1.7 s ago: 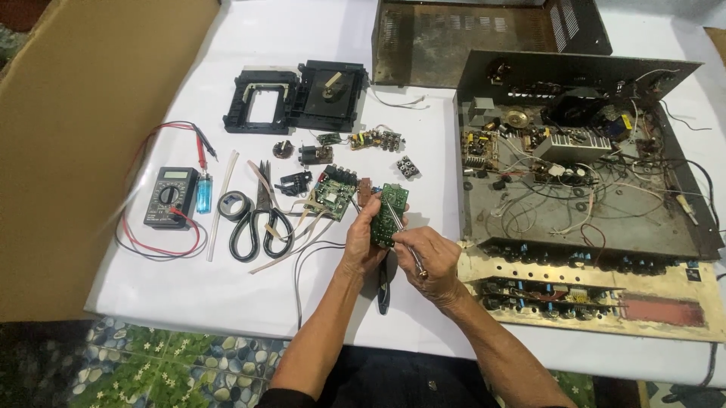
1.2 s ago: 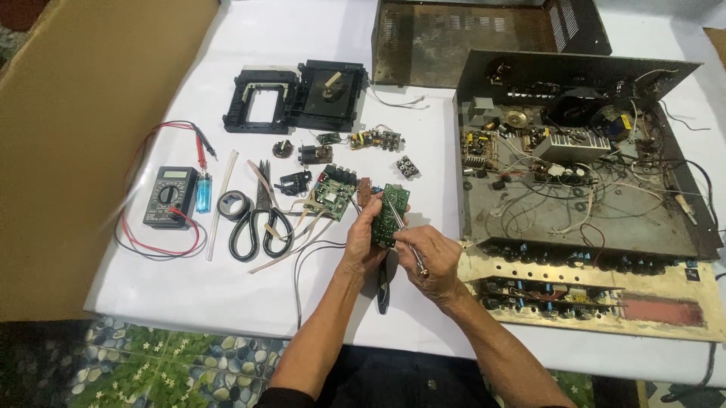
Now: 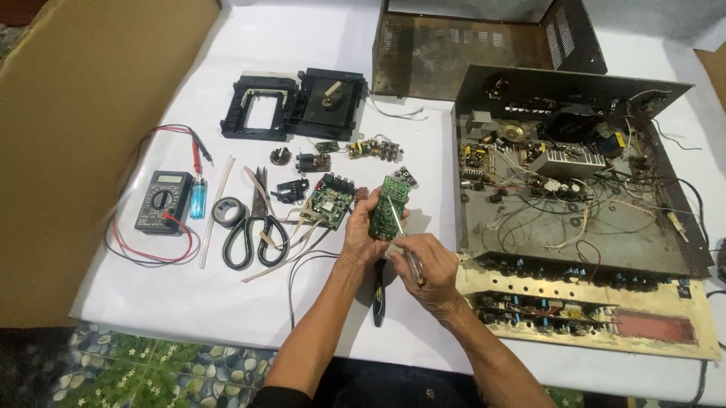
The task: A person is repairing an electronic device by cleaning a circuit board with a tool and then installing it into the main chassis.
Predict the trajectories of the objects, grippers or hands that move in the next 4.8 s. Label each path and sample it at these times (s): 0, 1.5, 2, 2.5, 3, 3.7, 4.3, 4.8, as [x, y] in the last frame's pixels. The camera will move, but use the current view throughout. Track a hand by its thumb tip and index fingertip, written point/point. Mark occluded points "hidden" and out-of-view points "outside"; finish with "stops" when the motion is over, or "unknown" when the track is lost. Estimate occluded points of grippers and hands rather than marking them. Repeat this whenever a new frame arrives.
small green circuit board with yellow transformer: [388, 209] [383, 190] [383, 191] [383, 189] [387, 190] [373, 200] [375, 204] [373, 208]
slim clear-handled screwdriver: [406, 245] [416, 219] [412, 226] [420, 223] [434, 210] [432, 210] [428, 212] [427, 218]
left hand: [372, 198]/[386, 187] [368, 182]/[379, 173] [373, 182]/[386, 185] [378, 186]/[382, 182] [402, 200]/[388, 178] [380, 210]/[365, 189] [369, 214]/[362, 196] [363, 214]/[361, 198]
right hand: [389, 248]/[393, 241] [396, 210]/[397, 205] [392, 219]/[392, 215] [406, 216]/[408, 214] [422, 206]/[422, 200] [427, 207]/[433, 202] [427, 209]/[428, 207] [419, 212]/[422, 211]

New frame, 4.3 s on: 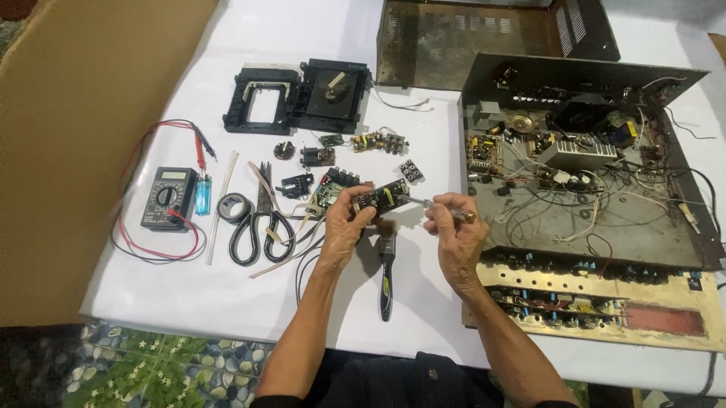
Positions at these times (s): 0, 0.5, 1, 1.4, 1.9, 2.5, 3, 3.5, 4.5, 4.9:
small green circuit board with yellow transformer: [382, 198] [380, 202] [379, 205] [382, 199] [384, 193] [386, 197] [382, 194] [380, 192] [408, 199] [431, 204]
slim clear-handled screwdriver: [437, 206] [436, 212] [433, 210] [432, 202] [439, 196] [436, 210] [429, 217] [415, 222] [450, 200] [488, 188]
left hand: [376, 209]/[369, 190] [371, 208]/[369, 192] [368, 209]/[367, 194] [371, 201]/[364, 187] [373, 193]/[368, 178] [370, 194]/[370, 183] [366, 191]/[366, 182] [363, 190]/[363, 179] [401, 201]/[395, 189] [430, 207]/[422, 193]
right hand: [436, 202]/[437, 200] [428, 206]/[431, 204] [427, 204]/[430, 204] [424, 197]/[426, 198] [434, 191]/[436, 191] [427, 205]/[432, 202] [417, 216]/[421, 216] [399, 220]/[404, 220] [443, 202]/[441, 195] [489, 186]/[484, 182]

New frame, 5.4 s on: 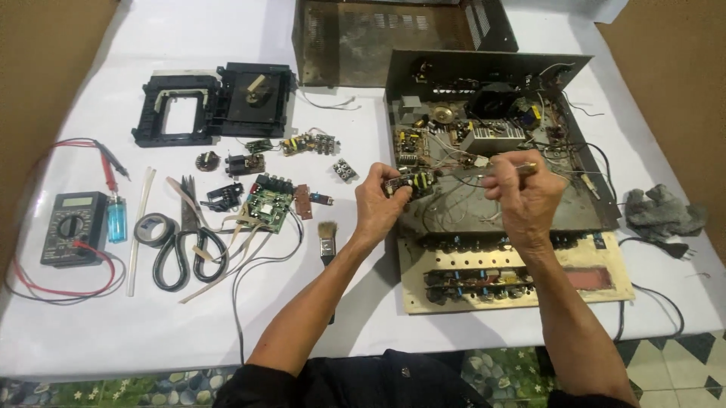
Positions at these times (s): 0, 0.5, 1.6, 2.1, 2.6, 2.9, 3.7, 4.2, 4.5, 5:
small green circuit board with yellow transformer: [411, 185] [411, 185] [435, 194] [441, 197] [437, 197] [435, 195] [433, 189] stops
slim clear-handled screwdriver: [495, 175] [480, 178] [488, 190] [488, 192] [501, 191] [505, 193] [478, 184] [482, 191] stops
left hand: [406, 189]/[395, 178] [408, 191]/[397, 180] [435, 201]/[428, 187] [425, 202]/[426, 198] [421, 213]/[420, 196] [417, 210]/[418, 196] [412, 198]/[416, 188] [416, 205]/[416, 189] stops
right hand: [498, 156]/[495, 161] [477, 180]/[482, 182] [487, 179]/[490, 189] [485, 178]/[486, 187] [497, 176]/[495, 180] [496, 188]/[501, 191] [470, 177]/[472, 177] [476, 182]/[476, 182] stops

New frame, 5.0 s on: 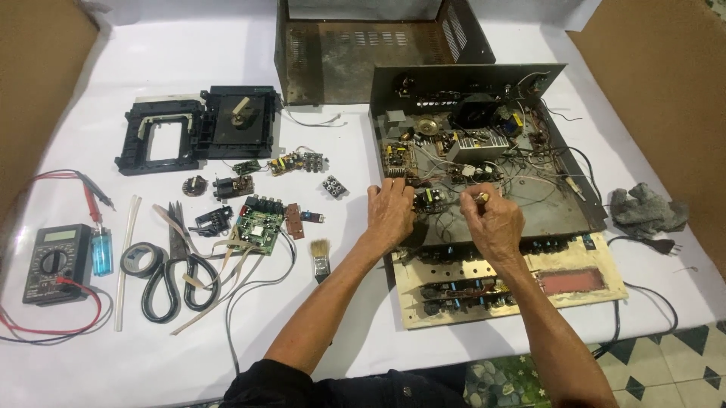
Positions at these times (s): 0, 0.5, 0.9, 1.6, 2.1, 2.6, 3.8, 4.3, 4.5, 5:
slim clear-handled screwdriver: [468, 201] [466, 198] [469, 195] [468, 187] [465, 186] [473, 182] stops
right hand: [463, 194]/[468, 197] [458, 191]/[461, 194] [469, 184]/[468, 188] [470, 173]/[470, 180] [468, 172]/[468, 180] [478, 168]/[475, 176] [477, 167]/[472, 173] [469, 173]/[476, 174] [469, 171]/[478, 174] [483, 164]/[479, 174]

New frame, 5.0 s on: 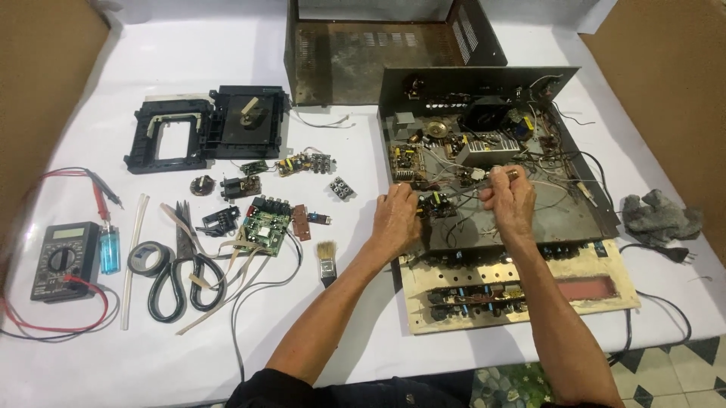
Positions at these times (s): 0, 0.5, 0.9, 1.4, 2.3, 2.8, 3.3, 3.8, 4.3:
slim clear-handled screwdriver: [487, 185] [473, 187] stops
left hand: [413, 222]/[413, 208] [411, 222]/[414, 210] [410, 223]/[414, 210] [411, 222]/[414, 209] [410, 221]/[415, 208] [409, 219]/[416, 197] stops
right hand: [495, 167]/[491, 177] [469, 177]/[469, 180] stops

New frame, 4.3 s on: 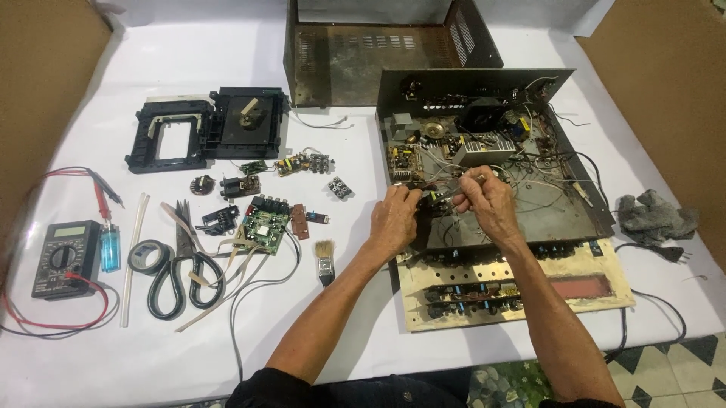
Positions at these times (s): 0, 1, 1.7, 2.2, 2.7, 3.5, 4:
slim clear-handled screwdriver: [465, 188] [483, 183] [481, 184] [478, 185] [482, 186] [479, 187] [487, 186]
right hand: [462, 177]/[461, 182] [494, 168]/[490, 177] [492, 167]/[488, 177] [487, 169]/[485, 178] [492, 171]/[490, 182] [488, 170]/[486, 182] [496, 172]/[494, 181]

